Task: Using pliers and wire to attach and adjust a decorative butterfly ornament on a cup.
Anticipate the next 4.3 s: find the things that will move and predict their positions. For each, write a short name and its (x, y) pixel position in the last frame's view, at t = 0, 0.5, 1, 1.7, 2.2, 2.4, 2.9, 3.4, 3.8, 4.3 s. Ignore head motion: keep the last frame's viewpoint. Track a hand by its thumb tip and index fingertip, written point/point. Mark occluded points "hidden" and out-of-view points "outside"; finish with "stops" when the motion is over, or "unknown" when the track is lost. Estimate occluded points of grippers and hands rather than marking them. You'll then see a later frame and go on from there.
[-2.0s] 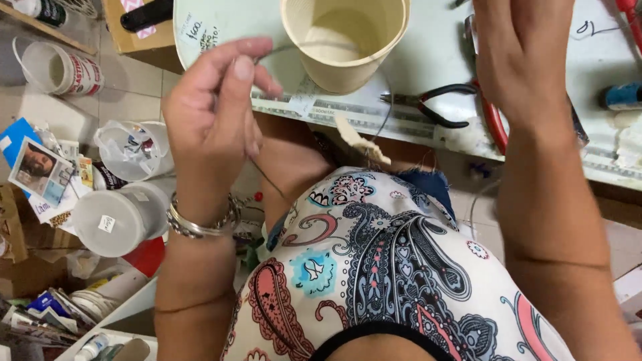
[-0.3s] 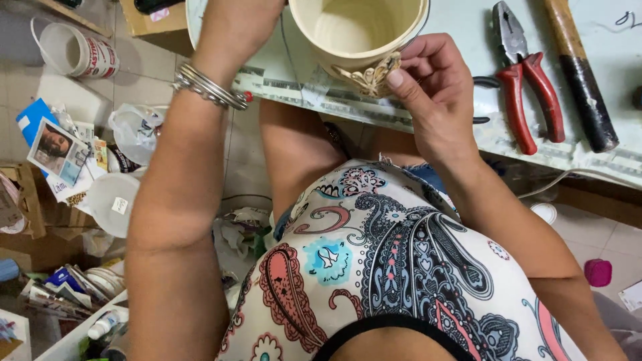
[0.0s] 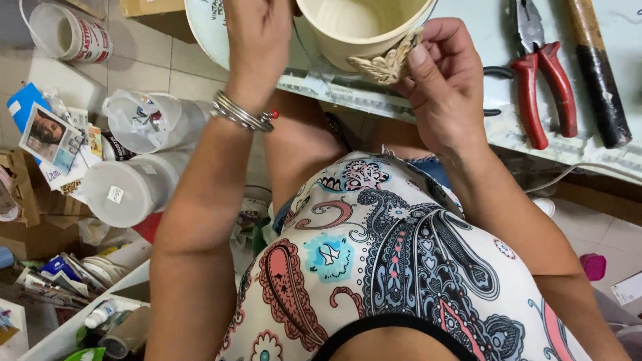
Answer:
cream plastic cup: (363, 28) (354, 39) (359, 48) (367, 47) (352, 38) (355, 40) (357, 35) (345, 35) stops
beige butterfly ornament: (387, 62) (390, 68) (397, 66) (407, 62) (400, 56) (404, 57) (414, 60) (400, 68) (382, 73) (406, 66)
thin metal wire: (303, 48) (324, 83) (345, 90) (365, 90) hidden hidden hidden hidden hidden hidden
left hand: outside/(264, 14) (312, 70)/(306, 44) (325, 71)/(321, 66) unknown
right hand: (412, 52)/(418, 41) (418, 49)/(411, 43) (404, 71)/(410, 40) (410, 62)/(415, 36) (403, 58)/(425, 33) (431, 44)/(433, 30) (454, 35)/(448, 25) (433, 40)/(437, 22) (436, 50)/(441, 22) (435, 43)/(438, 20)

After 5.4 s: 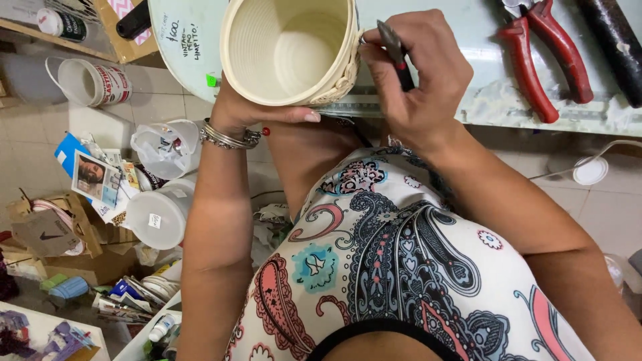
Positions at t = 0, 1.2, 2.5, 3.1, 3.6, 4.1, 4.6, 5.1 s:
cream plastic cup: (291, 48) (291, 53) (292, 54) (292, 55) (293, 56) (296, 55) (292, 48) (294, 32)
thin metal wire: hidden hidden (335, 129) (335, 131) (336, 132) (339, 132) (323, 128) (300, 122)
black-handled needle-nose pliers: (397, 56) (401, 56) (405, 52) (405, 58) (395, 64) (402, 61) (397, 53) (405, 31)
left hand: (311, 113)/(300, 50) (307, 120)/(299, 51) (307, 119)/(297, 46) (306, 119)/(291, 40) (305, 121)/(288, 36) (306, 121)/(287, 34) (301, 120)/(290, 40) (300, 103)/outside
right hand: (371, 46)/(372, 35) (365, 55)/(368, 42) (365, 60)/(377, 44) (367, 61)/(377, 47) (387, 59)/(391, 52) (396, 53)/(402, 41) (360, 69)/(368, 38) (367, 49)/(378, 36)

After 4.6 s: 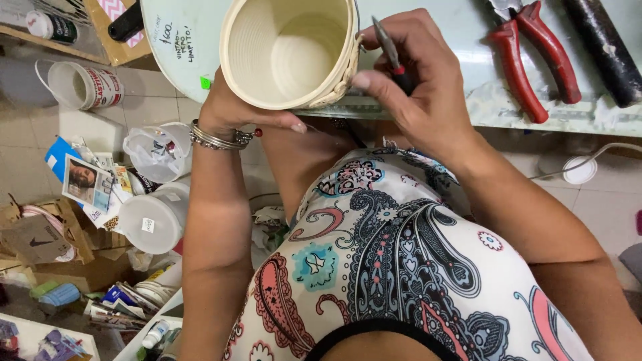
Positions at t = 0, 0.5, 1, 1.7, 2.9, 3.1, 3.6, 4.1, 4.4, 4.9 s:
cream plastic cup: (289, 50) (292, 35) (289, 33) (293, 42) (286, 29) stops
beige butterfly ornament: (341, 82) (344, 77) (342, 77) (340, 86) (339, 140) (348, 161) (334, 134) (352, 137) (354, 133) (364, 136)
thin metal wire: (321, 130) (298, 125) (299, 126) (283, 127) (340, 82) (349, 96) (368, 125) (396, 133) (390, 132) (402, 132)
black-handled needle-nose pliers: (392, 56) (399, 34) (399, 40) (394, 46) (429, 103) (410, 114) (449, 125) (441, 125) (434, 135) (445, 130)
left hand: (298, 122)/(287, 42) (299, 106)/outside (283, 109)/outside (239, 12)/(250, 28) (288, 103)/(314, 76) (314, 149)/(348, 126) (312, 148)/(332, 148) (318, 136)/(340, 151) (326, 136)/(344, 150) (340, 143)/(355, 158)
right hand: (358, 72)/(365, 41) (365, 53)/(376, 39) (365, 54)/(372, 37) (362, 61)/(368, 42) (384, 125)/(384, 115) (377, 139)/(374, 127) (425, 106)/(420, 100) (426, 81)/(414, 74) (406, 108)/(402, 95) (413, 116)/(413, 111)

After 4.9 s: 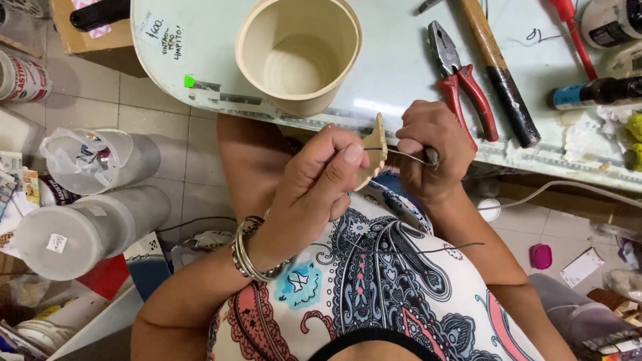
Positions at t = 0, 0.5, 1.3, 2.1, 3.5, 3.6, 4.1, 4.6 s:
beige butterfly ornament: (374, 151) (371, 140) (369, 132) (374, 140) (391, 162) (391, 158) (382, 157) (391, 172)
thin metal wire: (401, 152) (399, 148) (397, 135) (403, 143) (406, 181) (406, 178) (406, 172) (411, 192)
black-handled needle-nose pliers: (431, 155) (428, 150) (429, 127) (426, 143) (426, 186) (430, 182) (425, 161) (446, 135)
left hand: (354, 154)/(361, 171) (351, 150)/(361, 168) (350, 137)/(358, 159) (355, 144)/(364, 164) (373, 161)/(371, 184) (373, 160)/(382, 179) (365, 153)/(384, 169) (377, 161)/(384, 184)
right hand: (409, 141)/(404, 139) (399, 141)/(396, 136) (411, 121)/(411, 91) (396, 129)/(402, 122) (391, 188)/(409, 184) (392, 182)/(416, 180) (409, 160)/(396, 119) (407, 172)/(388, 153)

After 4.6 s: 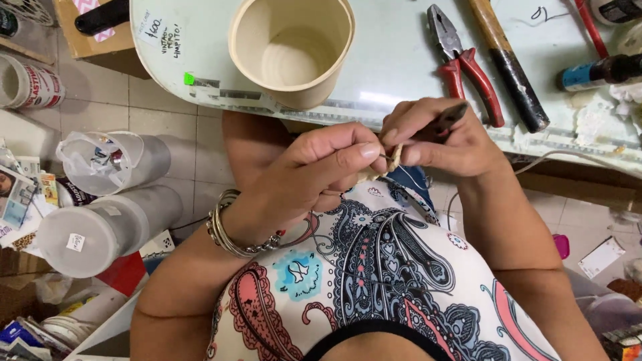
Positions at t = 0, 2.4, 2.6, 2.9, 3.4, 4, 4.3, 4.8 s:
cream plastic cup: (291, 47) (291, 47) (291, 47) (305, 63) (303, 74) (297, 71) (298, 72) (307, 75)
beige butterfly ornament: (389, 161) (349, 96) (350, 99) (343, 111) (339, 104) (331, 102) stops
thin metal wire: (409, 180) (230, 95) (242, 100) (268, 136) (282, 146) (294, 141) (283, 141) (277, 135)
black-handled needle-nose pliers: (444, 121) (412, 53) (407, 54) (398, 69) (400, 64) (394, 65) (390, 71) (387, 83)
right hand: (407, 161)/(387, 143) (377, 63)/(377, 66) (374, 73)/(373, 73) (361, 90)/(361, 81) (348, 98)/(367, 71) (344, 94)/(362, 74) (341, 103)/(363, 81) (339, 109)/(362, 92)

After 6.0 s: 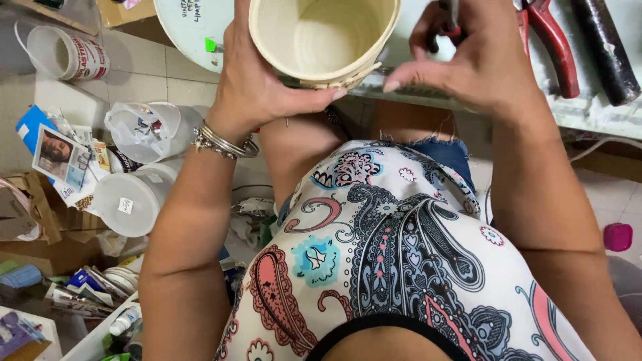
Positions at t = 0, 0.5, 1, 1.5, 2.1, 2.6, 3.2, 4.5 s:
cream plastic cup: (323, 38) (302, 23) (310, 18) (314, 4) stops
beige butterfly ornament: (351, 79) (348, 85) (355, 67) (362, 105) (359, 121) (365, 132) (383, 146) (345, 183)
thin metal wire: (286, 120) (378, 5) outside outside outside outside outside (368, 112)
black-handled needle-nose pliers: (448, 20) (420, 65) (434, 29) (453, 115) (465, 112) (408, 108) (414, 127) (443, 22)
left hand: (339, 88)/outside (325, 92)/outside (309, 91)/outside (372, 126)/(355, 103) (361, 116)/(344, 136) (366, 124)/(354, 142) (378, 155)/(380, 147) (347, 166)/(360, 132)
right hand: (382, 84)/(420, 24) (454, 65)/(421, 28) (388, 41)/(394, 42) (411, 106)/(408, 108) (438, 81)/(429, 56) (381, 128)/(399, 18) (435, 90)/(405, 50) (434, 39)/(462, 8)

